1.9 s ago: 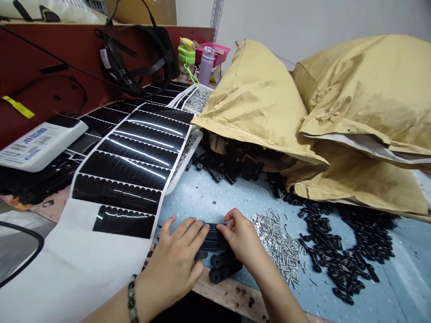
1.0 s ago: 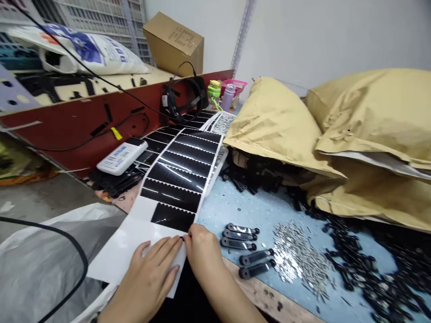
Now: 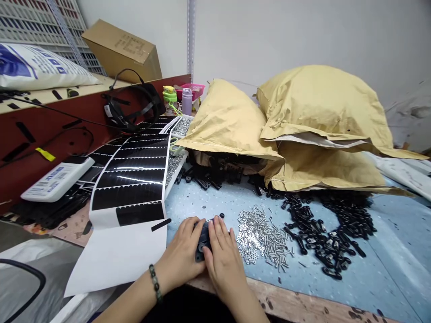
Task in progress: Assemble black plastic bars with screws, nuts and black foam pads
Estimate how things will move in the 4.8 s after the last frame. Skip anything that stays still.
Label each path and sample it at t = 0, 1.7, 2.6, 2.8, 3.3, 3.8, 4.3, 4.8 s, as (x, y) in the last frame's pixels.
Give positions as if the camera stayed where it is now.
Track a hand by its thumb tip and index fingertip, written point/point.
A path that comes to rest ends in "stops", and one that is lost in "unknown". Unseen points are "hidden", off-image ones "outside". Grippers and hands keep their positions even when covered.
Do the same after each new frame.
black plastic bar: hidden hidden (215, 221) (213, 223) (217, 223) (209, 239) (213, 252) (196, 219)
small black ball-end link: hidden hidden hidden hidden (289, 196) (222, 234) (219, 250) (209, 211)
left hand: (201, 251)/(207, 218) (189, 226)/(198, 210) (213, 221)/(219, 220) (216, 227)/(218, 220) (225, 228)/(226, 223) (217, 238)/(219, 235) (217, 254)/(214, 257) (205, 219)/(202, 221)
right hand: (206, 246)/(209, 222) (198, 197)/(193, 181) (283, 199)/(283, 198) (282, 196)/(282, 196) (288, 196)/(286, 198) (229, 225)/(226, 229) (224, 232)/(219, 228) (228, 232)/(225, 229)

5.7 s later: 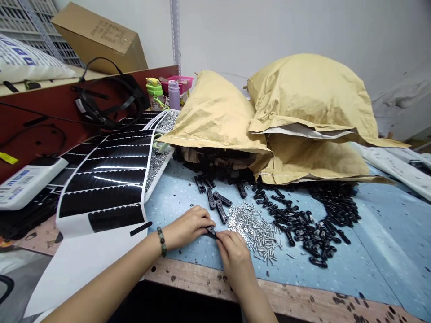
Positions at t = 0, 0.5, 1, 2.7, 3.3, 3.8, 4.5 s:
black plastic bar: (209, 230) (204, 239) (201, 234) stops
black plastic bar: (222, 212) (222, 212) (211, 207) (215, 219) (199, 202) (210, 208) (215, 218)
small black ball-end link: (215, 235) (212, 245) stops
small black ball-end link: hidden hidden (258, 196) (223, 221) (211, 199) (221, 207) (217, 221)
left hand: (207, 229)/(216, 229) (204, 242)/(217, 231) (219, 212)/(217, 209) (222, 226)/(224, 219) (210, 205)/(205, 211) (212, 207)/(214, 210) (213, 218)/(220, 219)
right hand: (221, 238)/(213, 233) (221, 221)/(226, 212) (262, 200)/(254, 198) (221, 227)/(219, 222) (232, 220)/(230, 217) (224, 223)/(224, 225) (221, 225)/(217, 221)

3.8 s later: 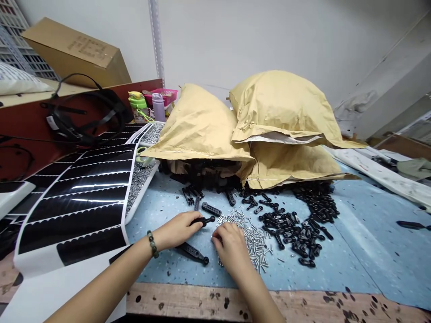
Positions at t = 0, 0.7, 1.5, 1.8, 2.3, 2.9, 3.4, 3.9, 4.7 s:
black plastic bar: (198, 222) (203, 232) (195, 237) stops
black plastic bar: (211, 209) (211, 209) (196, 208) (189, 207) (202, 204) (203, 216) (190, 206) (198, 223) (198, 227)
small black ball-end link: (211, 219) (208, 234) (208, 243) stops
small black ball-end link: hidden hidden (250, 201) (237, 210) (224, 211) (215, 213) (202, 203) (207, 228) (206, 231)
left hand: (201, 220)/(204, 222) (203, 232)/(211, 232) (199, 217)/(207, 210) (179, 207)/(191, 204) (205, 209)/(205, 201) (210, 219)/(205, 223) (196, 207)/(197, 209) (197, 223)/(205, 224) (197, 225)/(203, 227)
right hand: (215, 235)/(215, 237) (212, 238)/(207, 234) (252, 205)/(248, 196) (238, 208)/(234, 202) (226, 211)/(228, 204) (214, 214)/(212, 212) (211, 227)/(209, 224) (213, 232)/(206, 226) (211, 234)/(204, 230)

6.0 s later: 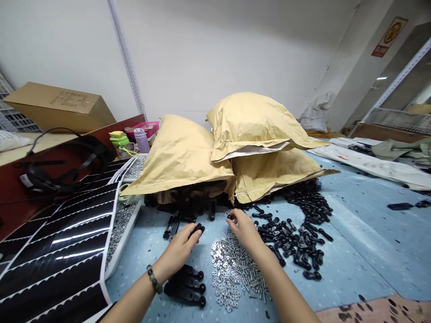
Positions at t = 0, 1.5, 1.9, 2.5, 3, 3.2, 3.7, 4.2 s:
black plastic bar: (197, 231) (198, 253) (200, 251) (195, 254) (196, 254) (195, 254) (194, 261) (181, 260)
small black ball-end link: (231, 217) (206, 256) (207, 254) (204, 258) (205, 258) (205, 258) (205, 263) hidden
left hand: (203, 230)/(202, 233) (201, 253)/(208, 253) (201, 249)/(209, 247) (198, 249)/(207, 249) (197, 249)/(207, 250) (198, 247)/(208, 250) (189, 256)/(199, 257) (236, 250)/(240, 248)
right hand: (227, 219)/(226, 219) (213, 258)/(206, 255) (213, 258)/(207, 255) (211, 259)/(205, 256) (210, 260)/(205, 257) (209, 262)/(205, 260) (217, 258)/(211, 251) (251, 258)/(245, 254)

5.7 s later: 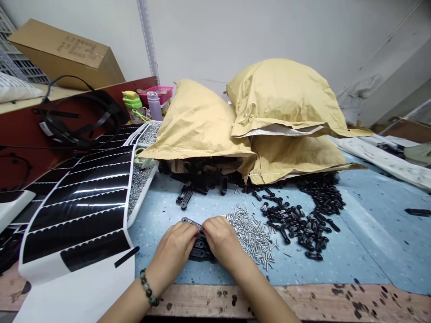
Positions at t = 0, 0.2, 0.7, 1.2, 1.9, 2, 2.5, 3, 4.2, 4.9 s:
black plastic bar: hidden hidden hidden hidden hidden hidden hidden hidden (214, 196) (199, 195)
small black ball-end link: hidden hidden hidden hidden hidden hidden hidden hidden (230, 194) (211, 189)
left hand: (195, 234)/(198, 240) (197, 234)/(200, 242) (235, 230)/(243, 226) (245, 224)/(247, 227) (185, 235)/(193, 229) (187, 243)/(193, 237) (197, 254)/(207, 252) (200, 253)/(207, 237) (219, 198)/(219, 198) (207, 194)/(204, 195)
right hand: (206, 226)/(203, 233) (205, 226)/(202, 232) (252, 229)/(249, 225) (260, 229)/(254, 229) (207, 243)/(201, 248) (206, 243)/(200, 248) (245, 229)/(240, 225) (234, 216)/(231, 213) (228, 196)/(225, 190) (214, 225)/(212, 225)

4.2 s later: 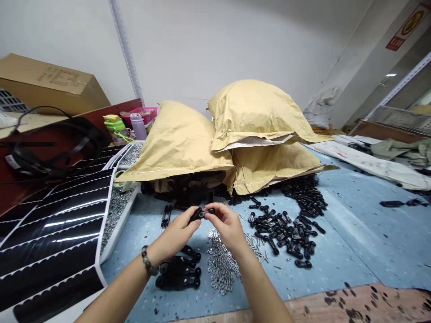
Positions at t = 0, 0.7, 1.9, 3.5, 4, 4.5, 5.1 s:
black plastic bar: (196, 215) (181, 215) (189, 247) stops
small black ball-end link: (209, 212) (193, 208) (200, 251) stops
teal electric screwdriver: hidden hidden hidden hidden hidden outside (211, 256)
left hand: (201, 217)/(203, 217) (189, 214)/(188, 215) (187, 243)/(196, 245) (182, 283)/(184, 239) (177, 276)/(181, 239) (177, 262)/(182, 233) (184, 287)/(184, 241)
right hand: (208, 214)/(206, 208) (200, 246)/(198, 247) (221, 226)/(215, 222) unknown

